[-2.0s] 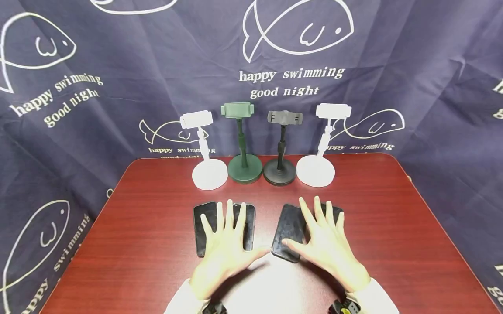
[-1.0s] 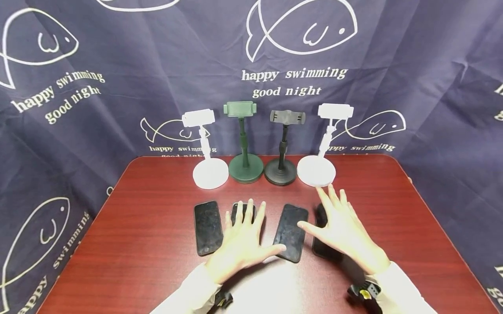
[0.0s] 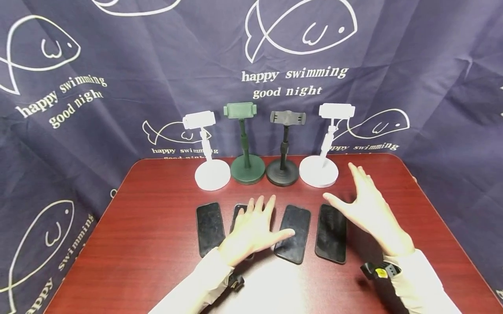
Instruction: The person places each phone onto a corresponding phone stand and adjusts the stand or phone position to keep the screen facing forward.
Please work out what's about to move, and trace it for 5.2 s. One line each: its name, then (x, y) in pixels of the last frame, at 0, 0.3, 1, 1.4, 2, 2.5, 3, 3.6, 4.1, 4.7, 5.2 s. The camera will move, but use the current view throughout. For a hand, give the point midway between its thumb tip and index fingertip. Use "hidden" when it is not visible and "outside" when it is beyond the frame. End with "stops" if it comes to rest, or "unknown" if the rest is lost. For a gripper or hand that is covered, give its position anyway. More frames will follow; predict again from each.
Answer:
left hand: (288, 212) (290, 210) (306, 204) (317, 203) (315, 192) (314, 181) (322, 177) (325, 187) (323, 182) (320, 188) (317, 180)
right hand: (345, 180) (348, 172) (347, 157) (341, 155) (339, 150) (341, 142) (345, 134) (333, 136) stops

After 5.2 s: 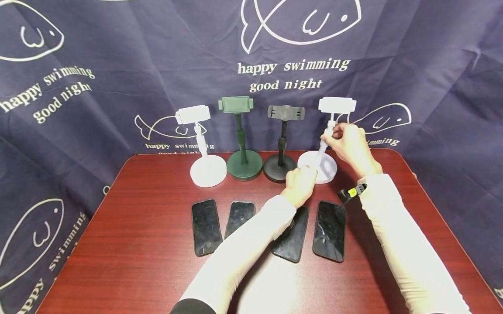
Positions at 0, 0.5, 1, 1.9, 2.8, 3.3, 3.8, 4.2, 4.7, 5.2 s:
white phone stand: (325, 141) (325, 141) (325, 142) (328, 149) (328, 153) (328, 155) stops
left hand: (316, 177) (317, 178) (316, 177) (316, 183) (315, 189) stops
right hand: (333, 135) (334, 138) (332, 140) (334, 148) (335, 152) (334, 154) stops

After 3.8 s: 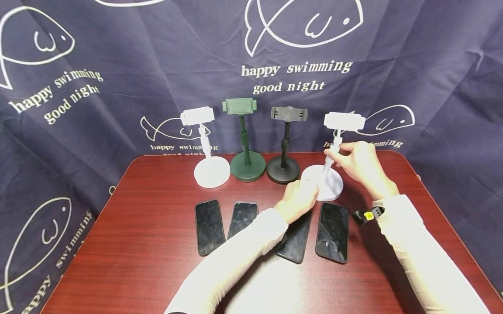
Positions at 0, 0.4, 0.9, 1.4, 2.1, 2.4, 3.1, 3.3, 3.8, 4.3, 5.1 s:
left hand: (319, 192) (319, 193) (319, 194) (319, 194) (319, 195) (319, 197) (318, 200) (320, 201) (319, 202) (324, 210) (326, 220)
right hand: (337, 156) (337, 157) (336, 157) (335, 157) (335, 158) (335, 158) (335, 162) (335, 163) (335, 162) (334, 157) (341, 177)

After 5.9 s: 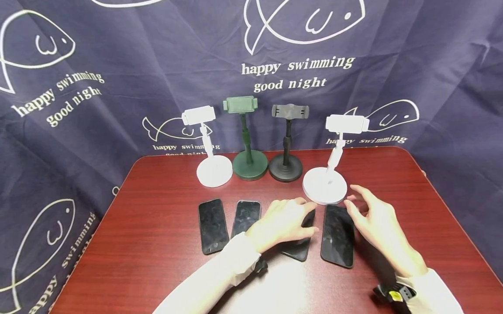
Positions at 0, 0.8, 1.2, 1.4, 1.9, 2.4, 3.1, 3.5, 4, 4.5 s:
black phone with cracked screen: (338, 235) (338, 235) (338, 235) (338, 235) (338, 235) (338, 236) (342, 236) (341, 234) (338, 230) (325, 221)
left hand: (322, 219) (336, 244) (335, 255) (332, 256) (328, 258) (328, 256) (329, 257) (334, 258) (331, 245) (318, 201)
right hand: (354, 196) (360, 201) (360, 204) (359, 206) (355, 209) (351, 211) (354, 208) (353, 206) (349, 201) (336, 193)

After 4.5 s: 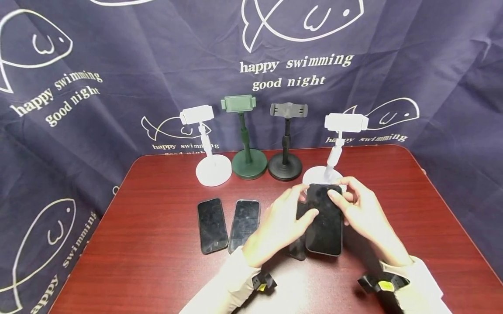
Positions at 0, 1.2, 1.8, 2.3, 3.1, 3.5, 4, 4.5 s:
black phone with cracked screen: (324, 220) (293, 206) (292, 206) (288, 204) (266, 189) stops
left hand: (317, 200) (291, 188) (284, 196) (283, 192) (257, 178) (252, 177) (249, 180) (255, 179)
right hand: (335, 192) (303, 176) (303, 175) (302, 179) (288, 196) (283, 206) (281, 214) (283, 213)

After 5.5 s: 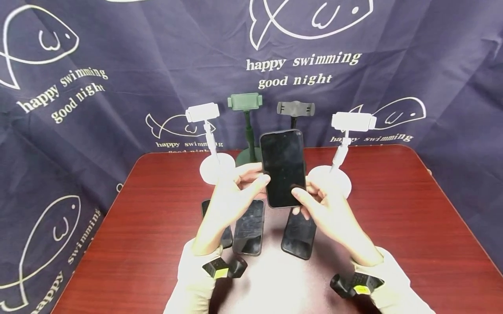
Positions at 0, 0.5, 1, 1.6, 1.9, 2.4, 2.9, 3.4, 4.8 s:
black phone with cracked screen: (284, 168) (309, 151) (328, 138) (354, 120) (360, 117) (360, 118) stops
left hand: (271, 174) (294, 179) (312, 171) (318, 176) (318, 175) (331, 145) (343, 119) (348, 112) (347, 114)
right hand: (303, 198) (320, 175) (338, 162) (361, 147) (365, 142) (367, 142) (367, 144) (367, 145) (378, 123)

